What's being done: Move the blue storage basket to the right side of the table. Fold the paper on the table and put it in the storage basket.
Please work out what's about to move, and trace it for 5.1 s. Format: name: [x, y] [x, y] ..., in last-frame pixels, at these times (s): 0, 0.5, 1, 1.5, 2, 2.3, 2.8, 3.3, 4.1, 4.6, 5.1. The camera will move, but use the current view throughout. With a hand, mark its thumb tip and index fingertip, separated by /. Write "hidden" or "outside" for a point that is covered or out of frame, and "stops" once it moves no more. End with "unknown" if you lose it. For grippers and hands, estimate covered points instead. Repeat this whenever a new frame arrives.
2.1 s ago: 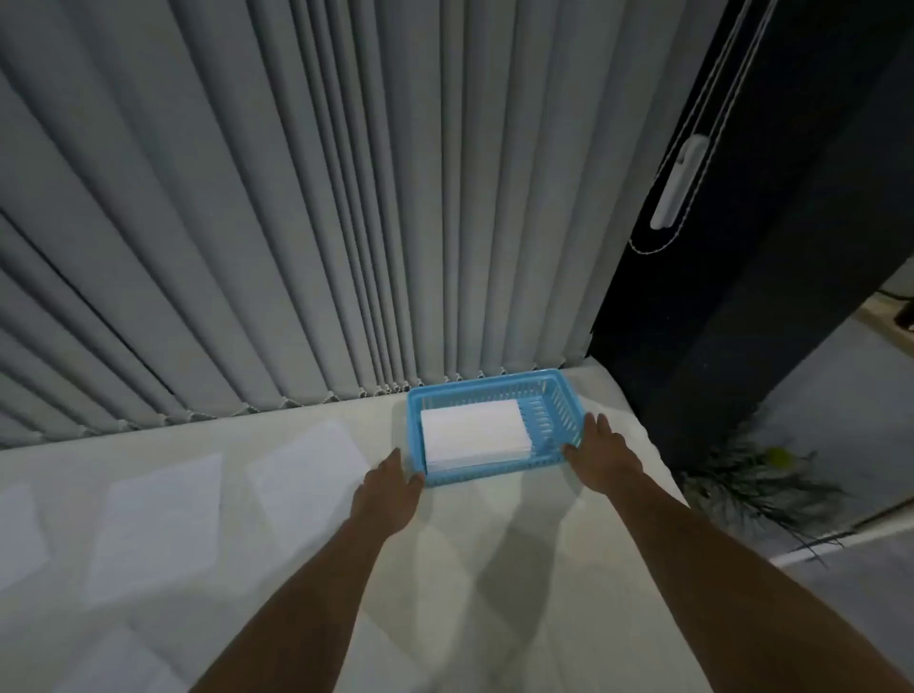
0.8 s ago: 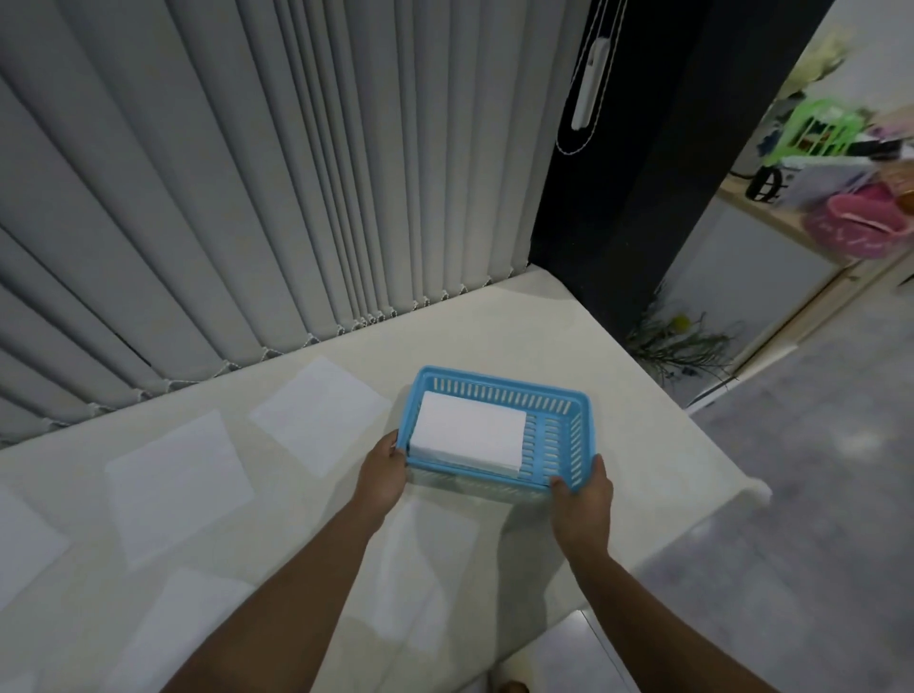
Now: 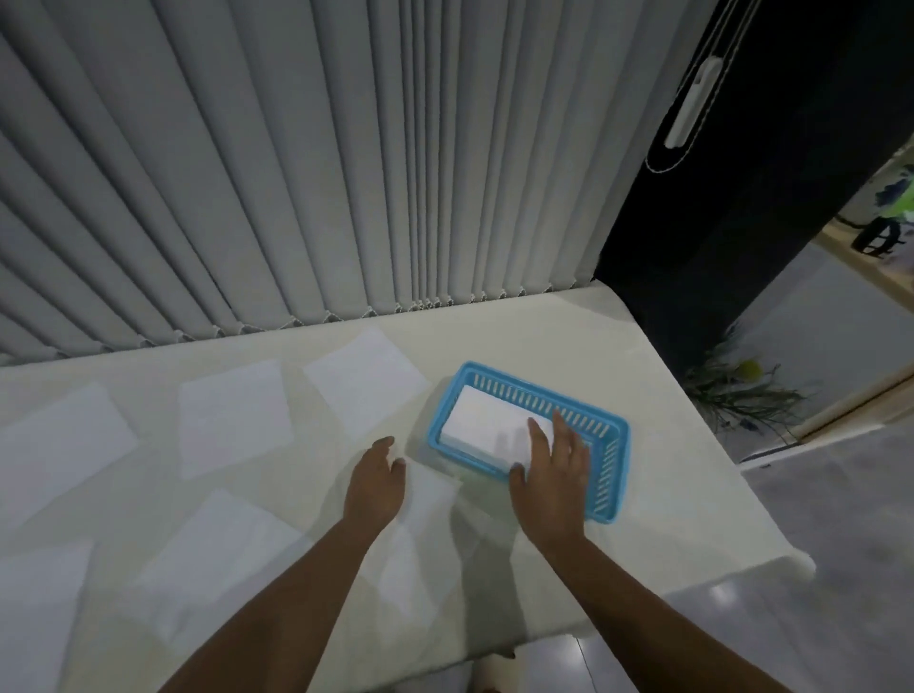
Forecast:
white paper sheet: [421, 540] [421, 540] [411, 537] [422, 550] [426, 555] [420, 554] [365, 445] [420, 427] [506, 431] stops
left hand: [396, 459]/[388, 440] [353, 519]/[335, 493] [336, 512]/[336, 509] [389, 525]/[388, 534] [399, 531]/[387, 519] [395, 537]/[394, 540] [365, 467]/[359, 461] [362, 418]/[366, 414] [424, 412]/[446, 407] stops
right hand: [518, 470]/[533, 428] [402, 469]/[385, 452] [391, 464]/[392, 464] [464, 515]/[451, 505] [446, 533]/[444, 514] [454, 533]/[444, 494] [401, 473]/[400, 502] [444, 457]/[459, 477] [557, 457]/[554, 462] [559, 454]/[556, 457] [553, 451]/[551, 455]

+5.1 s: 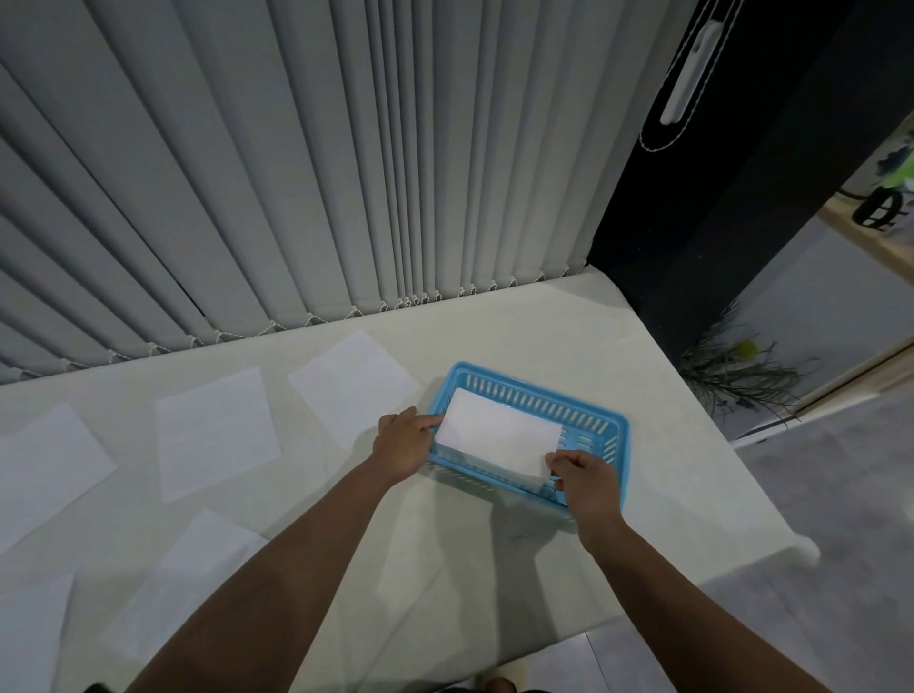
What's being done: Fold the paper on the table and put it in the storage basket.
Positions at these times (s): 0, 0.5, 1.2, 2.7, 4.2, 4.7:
white paper sheet: [353, 384] [353, 384] [353, 384] [353, 386] [364, 388] [364, 350]
left hand: [420, 423]/[439, 415] [420, 421]/[444, 419] [460, 438]/[453, 402] [311, 373]/[311, 362] [339, 383]/[339, 387] [363, 359]/[352, 355]
right hand: [551, 455]/[549, 459] [547, 452]/[554, 451] [515, 466]/[527, 428] [359, 343]/[350, 340] [400, 362]/[392, 345] [397, 372]/[395, 398]

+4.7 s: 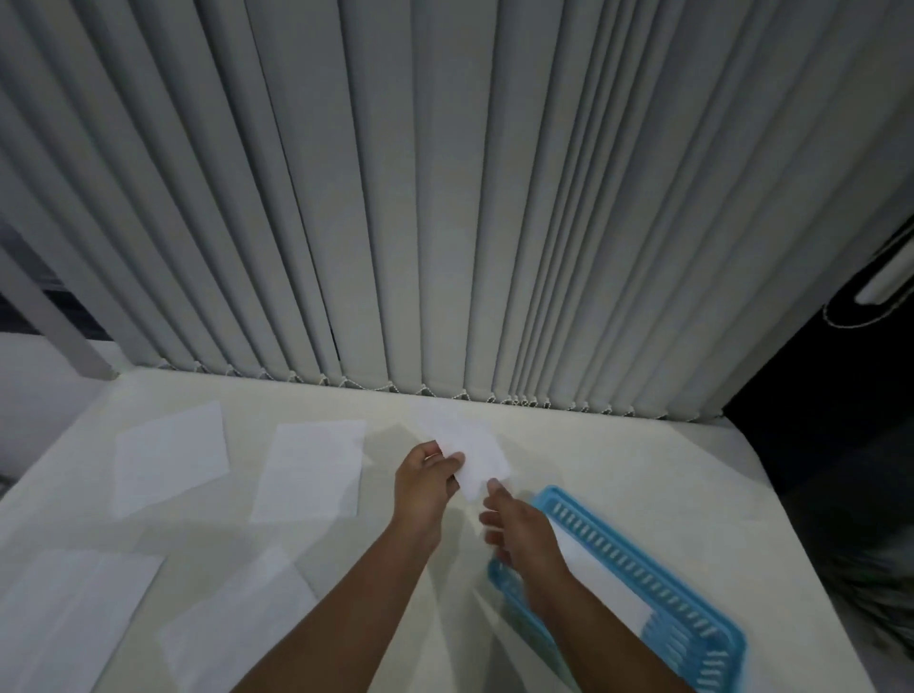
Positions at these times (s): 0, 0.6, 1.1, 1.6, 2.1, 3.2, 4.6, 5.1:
blue plastic basket: [621, 600] [621, 600] [621, 600] [621, 600] [621, 600] [621, 600] [608, 602] [572, 586]
white paper sheet: [466, 449] [591, 536] [592, 598] [584, 590] [581, 588] [580, 585] [584, 595] [541, 576]
left hand: [462, 458]/[453, 448] [537, 511]/[535, 512] [505, 531]/[515, 533] [492, 529]/[519, 538] [495, 529]/[523, 539] [501, 530]/[525, 532] [530, 533]/[505, 501] [475, 506]/[477, 514]
right hand: [491, 483]/[480, 508] [620, 591]/[620, 605] [642, 640]/[644, 664] [635, 639]/[633, 649] [631, 637]/[627, 648] [629, 631]/[626, 640] [673, 656]/[737, 646] [637, 618]/[660, 610]

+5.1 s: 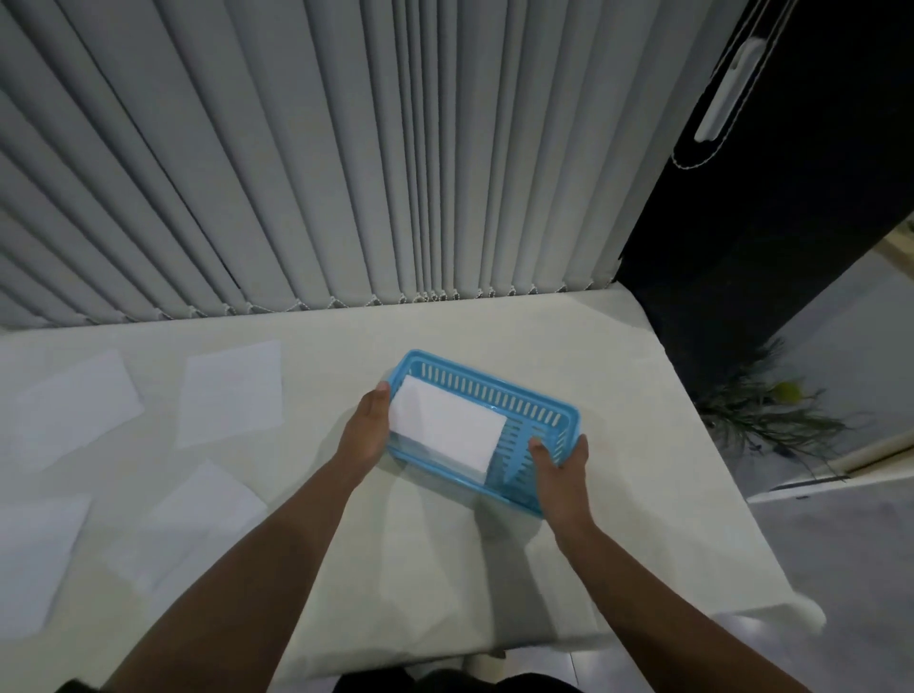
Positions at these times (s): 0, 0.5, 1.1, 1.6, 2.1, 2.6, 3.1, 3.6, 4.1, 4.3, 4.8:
blue plastic basket: [480, 432] [376, 446] [369, 455] stops
white paper sheet: [447, 424] [339, 439] [342, 440] [332, 441] stops
white paper sheet: [186, 532] [186, 532] [186, 532] [186, 532] [186, 532] [168, 542] [152, 569] [178, 558] [155, 529] [118, 470] [167, 429]
left hand: [382, 381]/[393, 393] [277, 397]/[292, 408] [285, 399]/[305, 405] [214, 434]/[217, 427] [152, 534]/[135, 509] [124, 517]/[133, 510] [148, 552]/[166, 545] [180, 546]/[183, 525] [166, 506]/[172, 506] [149, 466]/[139, 469] [198, 412]/[209, 413]
right hand: [531, 441]/[553, 433] [422, 452]/[463, 449] [455, 495]/[473, 473] [362, 455]/[391, 417] [199, 485]/[192, 453] [183, 467]/[184, 463] [195, 510]/[211, 507] [232, 530]/[228, 497] [231, 510]/[242, 477] [194, 488]/[212, 507] [252, 442]/[254, 462]

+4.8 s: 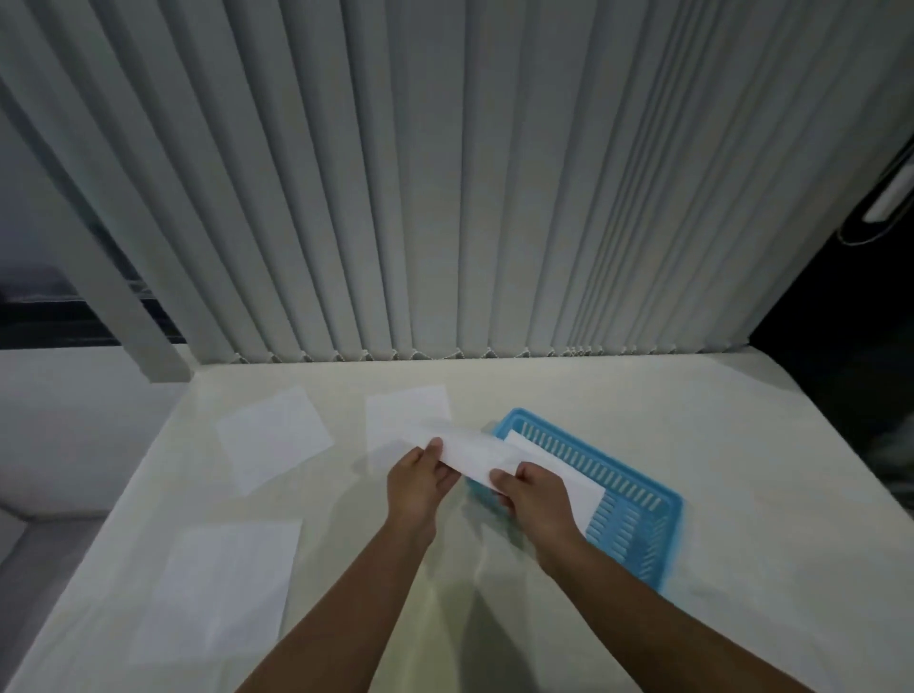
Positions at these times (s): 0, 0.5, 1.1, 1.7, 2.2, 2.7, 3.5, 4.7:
white paper sheet: [468, 451] [553, 476] [550, 484] [544, 482] stops
left hand: [440, 442]/[448, 444] [484, 431]/[488, 440] [485, 436]/[499, 443] [467, 449]/[498, 448] [471, 447]/[495, 441] [530, 474]/[528, 441] [457, 453]/[438, 428] [384, 401]/[386, 398]
right hand: [496, 473]/[507, 492] [594, 504]/[604, 518] [590, 513]/[600, 529] [581, 506]/[590, 521] [579, 494]/[589, 521] [550, 503]/[571, 468] [544, 462]/[554, 432] [432, 392]/[430, 390]

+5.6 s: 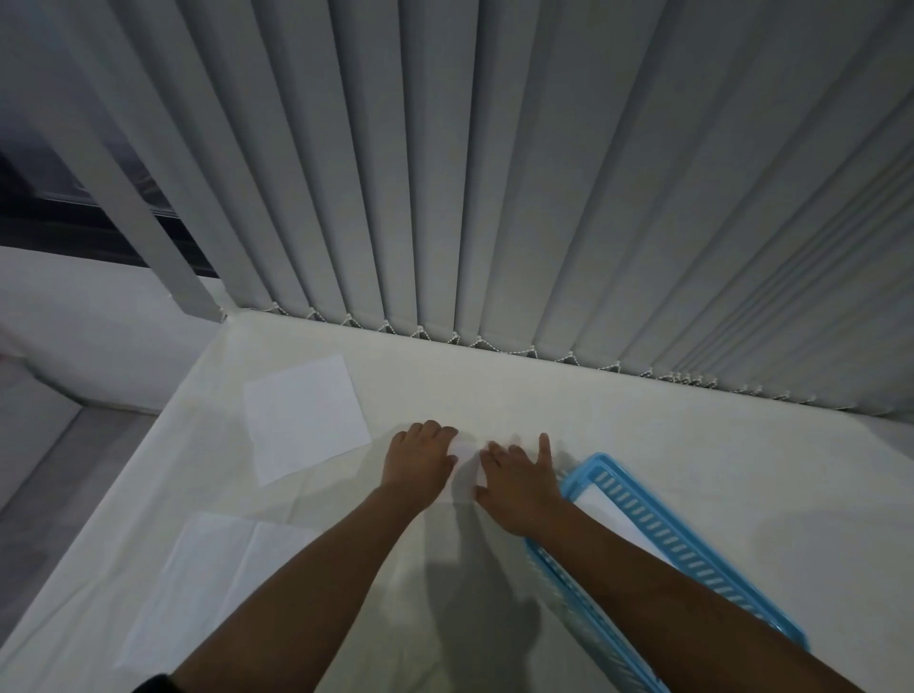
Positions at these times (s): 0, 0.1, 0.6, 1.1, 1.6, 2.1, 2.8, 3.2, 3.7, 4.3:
white paper sheet: [466, 469] [466, 470] [465, 435] [558, 540] [647, 585] [651, 557] [635, 576] [627, 568] stops
left hand: [451, 452]/[452, 426] [443, 449]/[444, 426] [448, 448]/[443, 445] [532, 525]/[537, 524] [615, 568]/[613, 555] [579, 514]/[579, 510] [563, 505]/[568, 512] [568, 503]/[568, 525] [569, 505]/[555, 529] [607, 564]/[597, 499]
right hand: [470, 482]/[482, 449] [481, 477]/[496, 447] [508, 470]/[502, 471] [568, 543]/[580, 573] [647, 635]/[658, 653] [684, 618]/[697, 638] [707, 641]/[698, 661] [695, 622]/[685, 638] [690, 621]/[676, 633] [652, 625]/[665, 578]

